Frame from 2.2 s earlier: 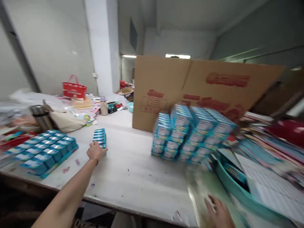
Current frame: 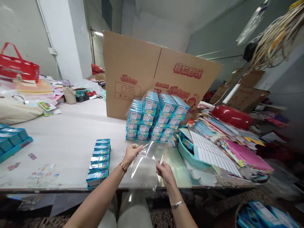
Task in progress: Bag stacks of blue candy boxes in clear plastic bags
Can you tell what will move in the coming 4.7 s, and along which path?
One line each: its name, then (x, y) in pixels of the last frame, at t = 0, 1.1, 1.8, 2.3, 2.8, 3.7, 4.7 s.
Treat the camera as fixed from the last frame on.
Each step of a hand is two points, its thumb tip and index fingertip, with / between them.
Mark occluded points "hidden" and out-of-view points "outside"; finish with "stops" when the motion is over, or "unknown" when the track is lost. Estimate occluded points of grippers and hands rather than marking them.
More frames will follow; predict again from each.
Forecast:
tray of blue candy boxes: (99, 163) (99, 163) (99, 163) (99, 163) (99, 163) (104, 138) (106, 138)
clear plastic bag: (145, 166) (131, 165) (119, 195) (105, 227) (95, 225) (110, 118) (109, 137)
right hand: (158, 160)/(158, 161) (149, 167)/(149, 164) (157, 174)/(152, 150) (131, 173)/(129, 179) (109, 170)/(110, 176) (113, 130)/(114, 134) (112, 140)/(111, 141)

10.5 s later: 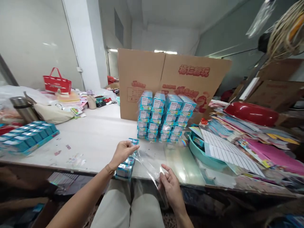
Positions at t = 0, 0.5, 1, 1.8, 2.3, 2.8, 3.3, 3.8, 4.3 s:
tray of blue candy boxes: (127, 161) (127, 161) (127, 161) (127, 161) (129, 148) (128, 147) (127, 146) (128, 146) (130, 147)
clear plastic bag: (150, 172) (129, 184) (123, 202) (114, 206) (133, 121) (129, 124) (126, 124) (131, 127) (133, 132)
left hand: (138, 146)/(133, 152) (126, 142)/(124, 144) (115, 163)/(117, 168) (116, 167)/(113, 176) unknown
right hand: (160, 172)/(161, 166) (150, 182)/(151, 165) (140, 172)/(140, 181) (132, 170)/(132, 178) (136, 136)/(137, 140) (136, 135)/(137, 141) (138, 138)/(140, 137) (137, 142)/(141, 141) (136, 141)/(138, 141)

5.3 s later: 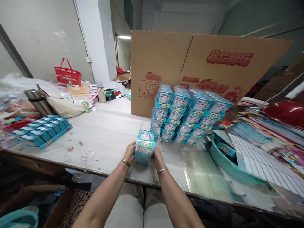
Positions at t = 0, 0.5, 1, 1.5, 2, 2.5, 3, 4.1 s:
tray of blue candy boxes: (144, 148) (144, 147) (145, 158) (142, 168) (143, 169) (144, 175) (131, 127) (131, 127)
clear plastic bag: (145, 146) (144, 145) (146, 159) (143, 173) (143, 174) (144, 177) (131, 128) (131, 128)
left hand: (140, 144)/(139, 145) (139, 145)/(136, 147) (135, 147)/(136, 142) (137, 140)/(138, 140) (139, 140)/(140, 141) (139, 139)/(139, 142) (118, 148)/(120, 147) (120, 125)/(119, 124)
right hand: (150, 143)/(149, 147) (150, 150)/(150, 150) (149, 148)/(147, 147) (149, 142)/(149, 143) (150, 140)/(152, 147) (150, 140)/(149, 145) (168, 153)/(166, 153) (137, 128)/(140, 128)

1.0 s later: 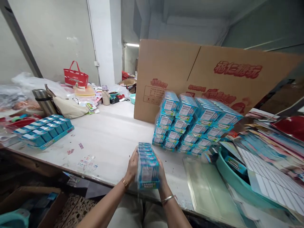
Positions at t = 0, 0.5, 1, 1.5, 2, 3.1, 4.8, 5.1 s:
tray of blue candy boxes: (147, 167) (143, 179) (144, 181) (145, 187) (133, 131) stops
tray of blue candy boxes: (49, 132) (49, 132) (49, 132) (49, 132) (49, 132) (49, 132) hidden (135, 168)
clear plastic bag: (147, 168) (143, 184) (144, 185) (145, 189) (133, 132) stops
left hand: (138, 154)/(139, 149) (140, 146)/(141, 147) (141, 147)/(142, 148) (142, 145)/(141, 149) (120, 155)/(121, 153) (123, 129)/(122, 128) unknown
right hand: (153, 157)/(150, 155) (153, 150)/(152, 151) (154, 148)/(155, 155) (154, 147)/(152, 153) (172, 164)/(169, 163) (140, 134)/(142, 133) (214, 199)/(215, 208) (214, 200)/(213, 209)

